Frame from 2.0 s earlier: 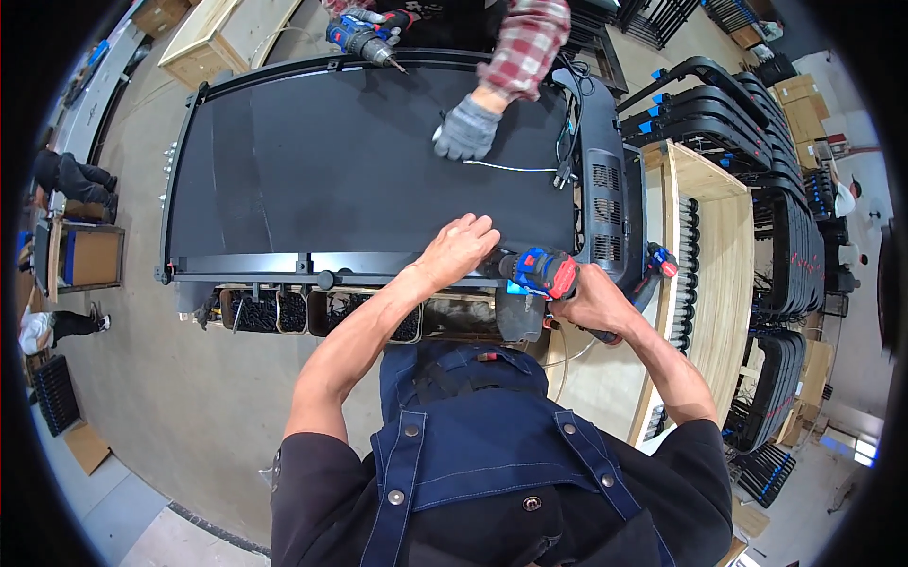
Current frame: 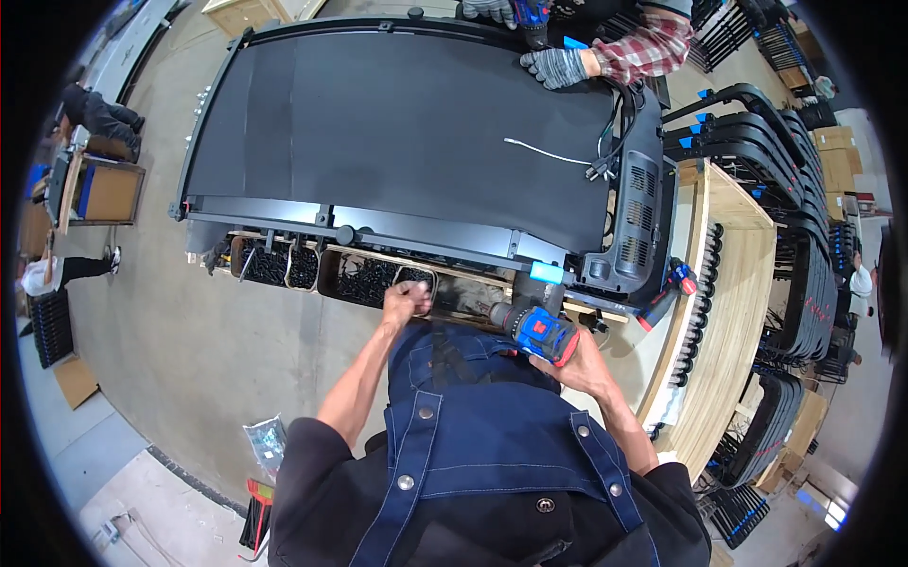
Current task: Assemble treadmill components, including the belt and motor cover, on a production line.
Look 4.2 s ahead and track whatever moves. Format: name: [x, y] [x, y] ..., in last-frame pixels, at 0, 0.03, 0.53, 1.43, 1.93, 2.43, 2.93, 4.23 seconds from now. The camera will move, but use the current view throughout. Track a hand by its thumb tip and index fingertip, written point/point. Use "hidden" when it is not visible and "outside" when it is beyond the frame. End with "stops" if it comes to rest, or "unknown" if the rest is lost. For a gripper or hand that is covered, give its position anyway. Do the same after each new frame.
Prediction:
blue and red cordless drill: [542, 333] [544, 333] [540, 325] [573, 263] [558, 289] [539, 257] [561, 283] [484, 304]
left hand: [424, 284]/[424, 287] [429, 282]/[430, 285] [453, 274]/[466, 282] [524, 263]/[545, 277] [517, 268]/[541, 289] [588, 269]/[582, 241] [488, 252]/[480, 221] [351, 251]/[362, 222]
right hand: [535, 365]/[539, 340] [534, 362]/[538, 337] [525, 354]/[530, 330] [583, 301]/[586, 280] [590, 300]/[565, 264] [582, 290]/[578, 273] [588, 302]/[567, 266] [448, 300]/[456, 292]

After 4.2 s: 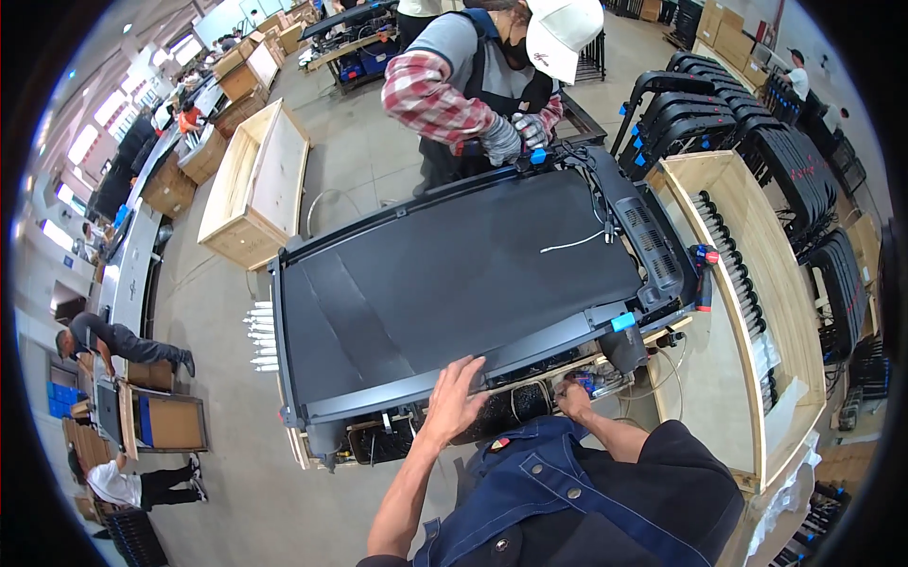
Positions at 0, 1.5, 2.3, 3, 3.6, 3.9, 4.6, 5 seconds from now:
black treadmill deck with belt and motor cover: [475, 291] [456, 289] [357, 349] [289, 427] [224, 430] [208, 413] [196, 446] [181, 434]
left hand: [484, 390]/[482, 366] [455, 400]/[444, 381] [374, 425]/[321, 393] outside [123, 529]/[114, 503] [136, 474]/[144, 465] [150, 476]/[152, 474] [154, 477]/[157, 474]
right hand: [557, 397]/[558, 388] [511, 334]/[494, 334] [439, 294]/[421, 307] [379, 425]/[362, 431] [267, 463]/[263, 462] [211, 429]/[212, 430] [152, 389]/[155, 402] [143, 384]/[148, 393]

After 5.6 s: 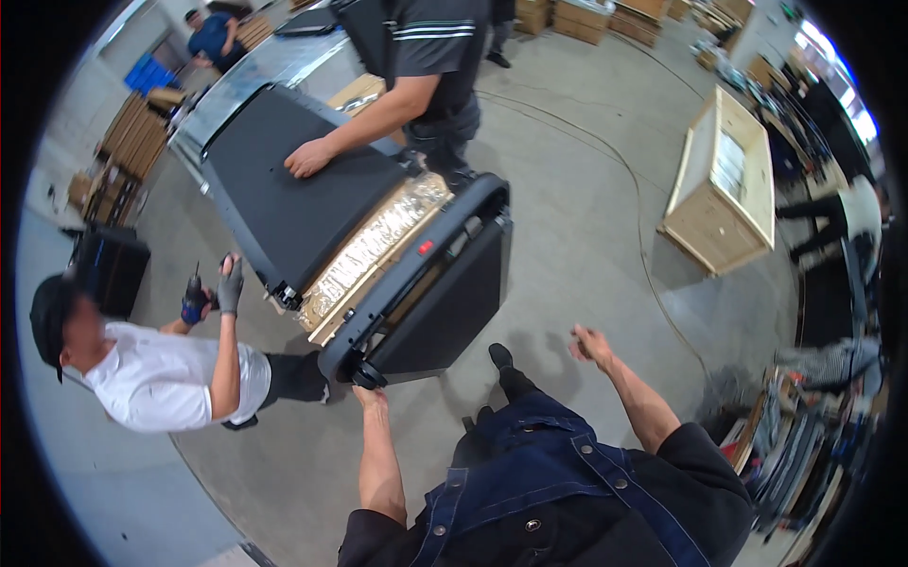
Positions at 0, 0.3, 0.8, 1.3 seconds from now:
black treadmill deck with belt and motor cover: [433, 298] [423, 282] [423, 282] hidden
left hand: [349, 369]/[354, 360] [363, 378]/[370, 379] [564, 490]/[558, 489] [656, 517]/[650, 514]
right hand: [572, 328]/[569, 336] [592, 500]/[591, 504] [583, 557]/[576, 557] outside

